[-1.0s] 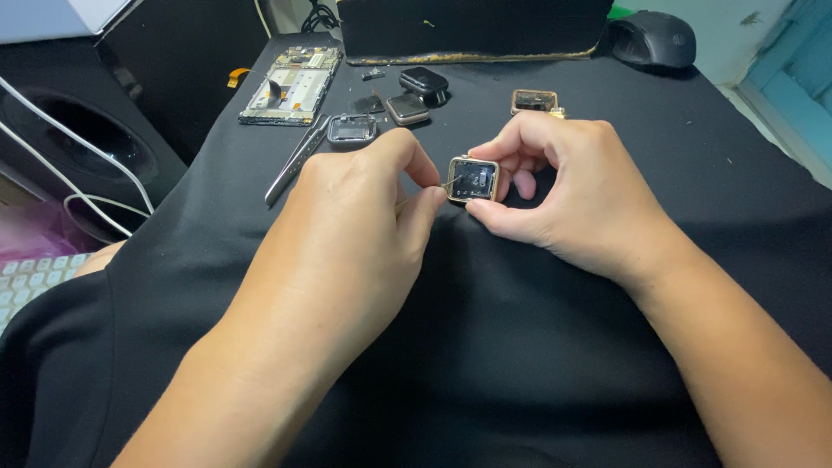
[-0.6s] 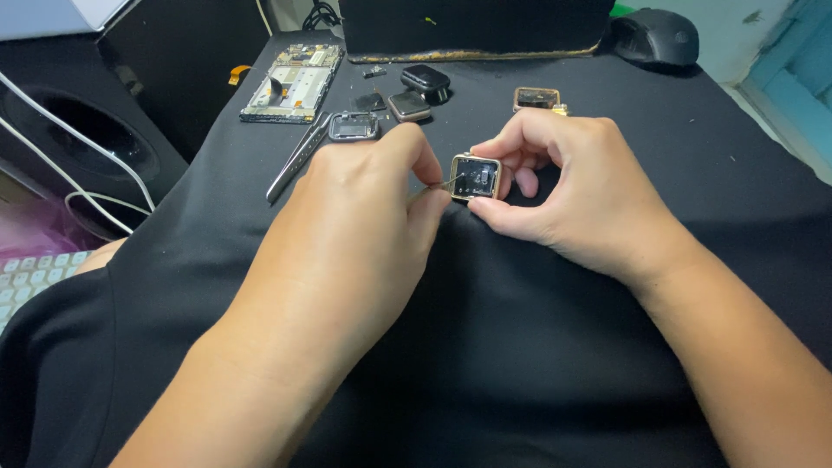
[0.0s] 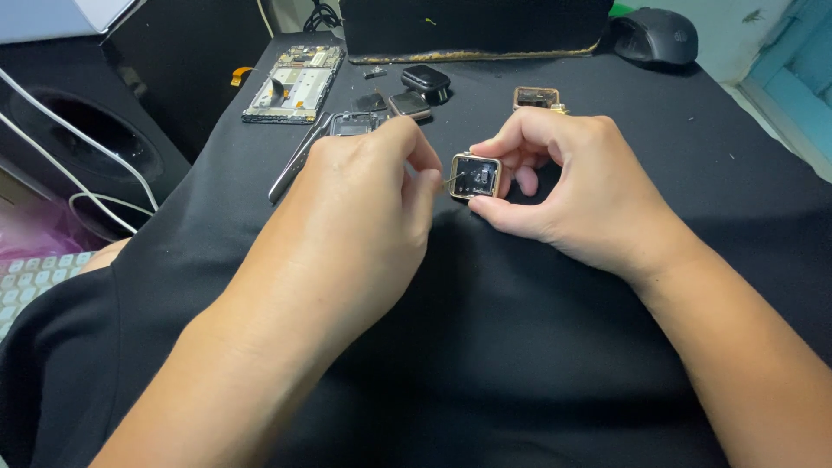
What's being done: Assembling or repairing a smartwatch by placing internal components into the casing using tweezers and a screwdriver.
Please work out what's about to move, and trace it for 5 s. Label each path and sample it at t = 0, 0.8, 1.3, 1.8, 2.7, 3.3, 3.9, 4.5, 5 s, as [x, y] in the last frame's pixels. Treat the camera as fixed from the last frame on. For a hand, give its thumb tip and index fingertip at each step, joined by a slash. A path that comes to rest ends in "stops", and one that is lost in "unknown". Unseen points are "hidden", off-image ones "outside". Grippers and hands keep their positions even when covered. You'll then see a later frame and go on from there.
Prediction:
fine-tipped metal tweezers: [441, 185] [425, 193] [425, 195] [424, 193] [445, 182] [440, 185] [435, 189] [388, 172] [377, 171]
tiny metal watch component: hidden hidden hidden hidden hidden hidden hidden [422, 156] [403, 149]
left hand: [426, 176]/[426, 197] [443, 187]/[437, 183] [440, 202]/[431, 180] [432, 194]/[432, 198] [421, 180]/[428, 205] [437, 178]/[431, 175] [412, 179]/[428, 199] [400, 178]/[408, 175] [370, 178]/[392, 165]
right hand: [472, 208]/[474, 169] [473, 206]/[472, 169] [472, 206]/[471, 168] [472, 207]/[470, 168] [472, 207]/[471, 167] [471, 204]/[469, 162] [471, 202]/[469, 164] [474, 196]/[475, 160] [478, 189]/[476, 155]

